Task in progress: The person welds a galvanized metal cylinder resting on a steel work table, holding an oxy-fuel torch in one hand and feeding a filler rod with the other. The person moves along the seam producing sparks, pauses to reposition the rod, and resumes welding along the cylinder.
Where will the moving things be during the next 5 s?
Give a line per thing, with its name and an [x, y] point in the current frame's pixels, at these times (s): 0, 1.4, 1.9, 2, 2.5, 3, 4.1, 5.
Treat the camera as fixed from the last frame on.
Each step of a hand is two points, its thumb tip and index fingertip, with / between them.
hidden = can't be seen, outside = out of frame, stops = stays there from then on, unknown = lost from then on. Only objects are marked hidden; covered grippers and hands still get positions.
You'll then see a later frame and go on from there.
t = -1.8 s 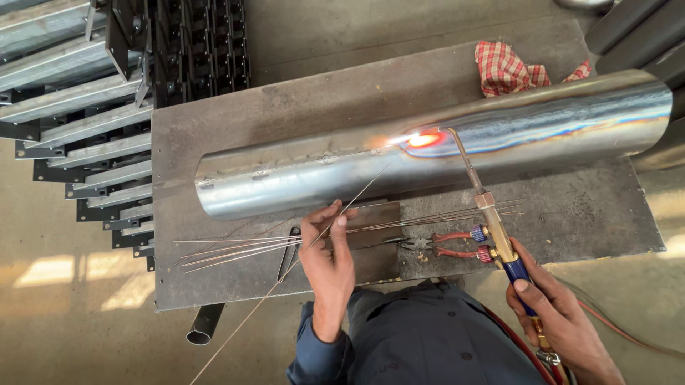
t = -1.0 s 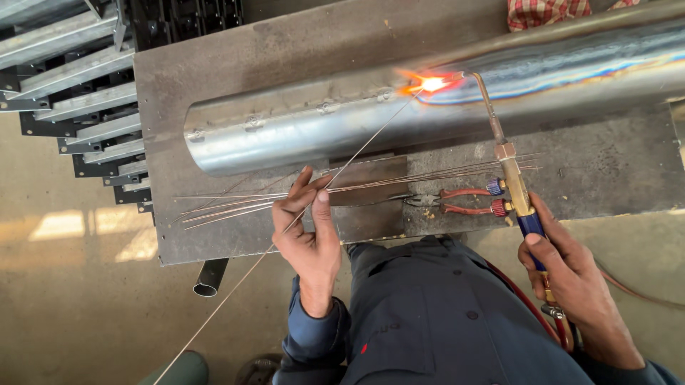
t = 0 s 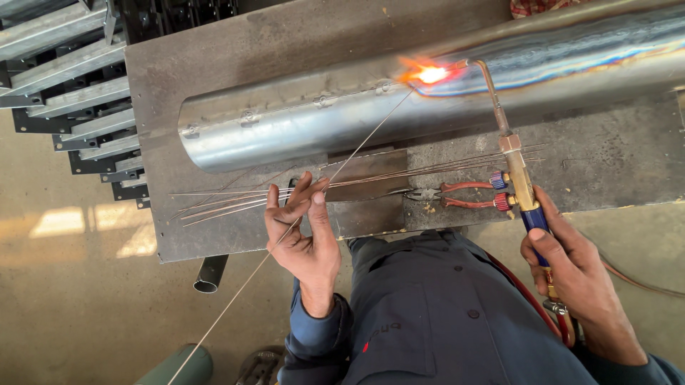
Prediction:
oxy-fuel welding torch with blue handle: [519, 173] [510, 174] stops
left hand: [317, 194]/[307, 203] [325, 188]/[316, 195] [324, 190]/[314, 196] [325, 188]/[316, 195] [324, 187]/[316, 194] [324, 187]/[317, 194] [324, 185]/[317, 190] [328, 180]/[321, 187]
right hand: [535, 234]/[534, 192] [529, 233]/[526, 192] stops

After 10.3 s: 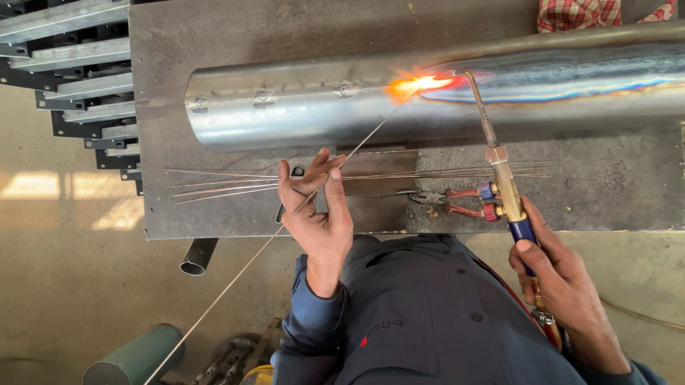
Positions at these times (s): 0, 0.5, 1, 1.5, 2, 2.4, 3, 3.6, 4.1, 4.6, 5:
left hand: [335, 172]/[332, 174] [338, 172]/[329, 180] [341, 169]/[331, 181] [338, 169]/[330, 181] [342, 168]/[335, 180] [342, 168]/[337, 179] [343, 165]/[337, 176] [340, 164]/[333, 177] [326, 174]/[318, 173] [334, 172]/[329, 182] [335, 172]/[326, 182]

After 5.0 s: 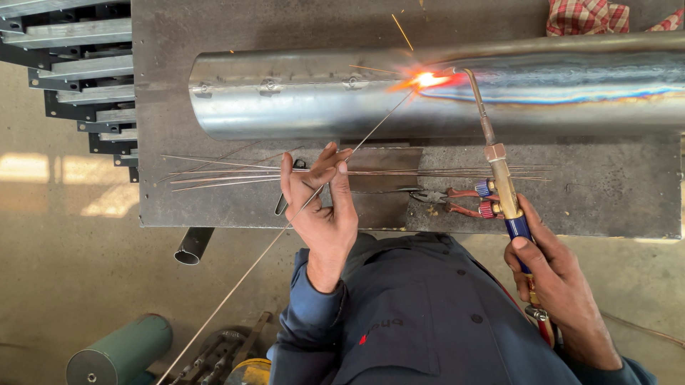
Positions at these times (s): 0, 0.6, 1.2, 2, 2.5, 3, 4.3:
long thin filler rod: [287, 226] [286, 227] [287, 226] [288, 224] [287, 223] [283, 223] [266, 248]
right hand: [516, 241]/[516, 198] [517, 242]/[517, 198] [517, 242]/[517, 199] [517, 237]/[517, 200] [518, 239]/[517, 197] [522, 242]/[519, 200] [531, 245]/[531, 202]

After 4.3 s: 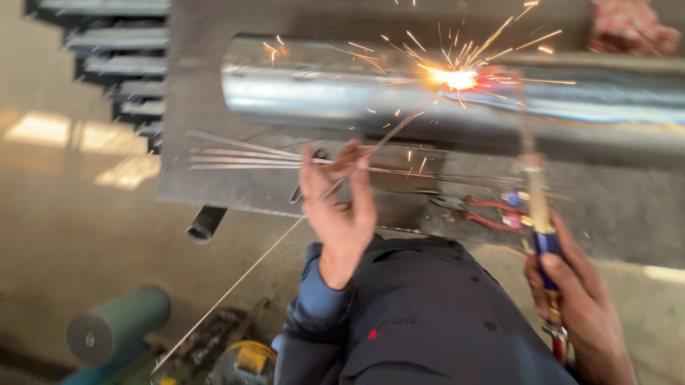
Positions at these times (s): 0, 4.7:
oxy-fuel welding torch with blue handle: [538, 198] [592, 213]
long thin filler rod: [286, 233] [339, 200]
left hand: [360, 160]/[354, 165] [485, 340]/[485, 328]
right hand: [549, 263]/[552, 220] [580, 232]/[564, 206]

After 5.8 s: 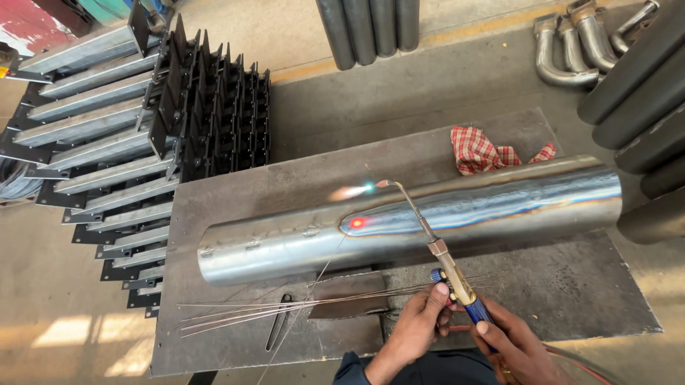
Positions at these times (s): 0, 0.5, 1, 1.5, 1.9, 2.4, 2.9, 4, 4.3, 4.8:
oxy-fuel welding torch with blue handle: [453, 273] [471, 268] [473, 267] [461, 276] [453, 276] [458, 275] stops
long thin filler rod: [300, 309] [300, 309] [300, 309] [276, 369] [280, 375] stops
left hand: [441, 285]/[452, 308] [442, 268]/[454, 281] [442, 271]/[453, 284] [322, 333]/[294, 312] [297, 335]/[298, 327] [291, 347]/[279, 361] [285, 344]/[275, 363] [283, 342]/[271, 364] [283, 344]/[271, 366] [288, 339]/[275, 359]
right hand: [479, 324]/[465, 296] [500, 320]/[491, 321] [505, 318]/[490, 316] [491, 323]/[478, 298] [485, 324]/[470, 297] [489, 322]/[475, 295] stops

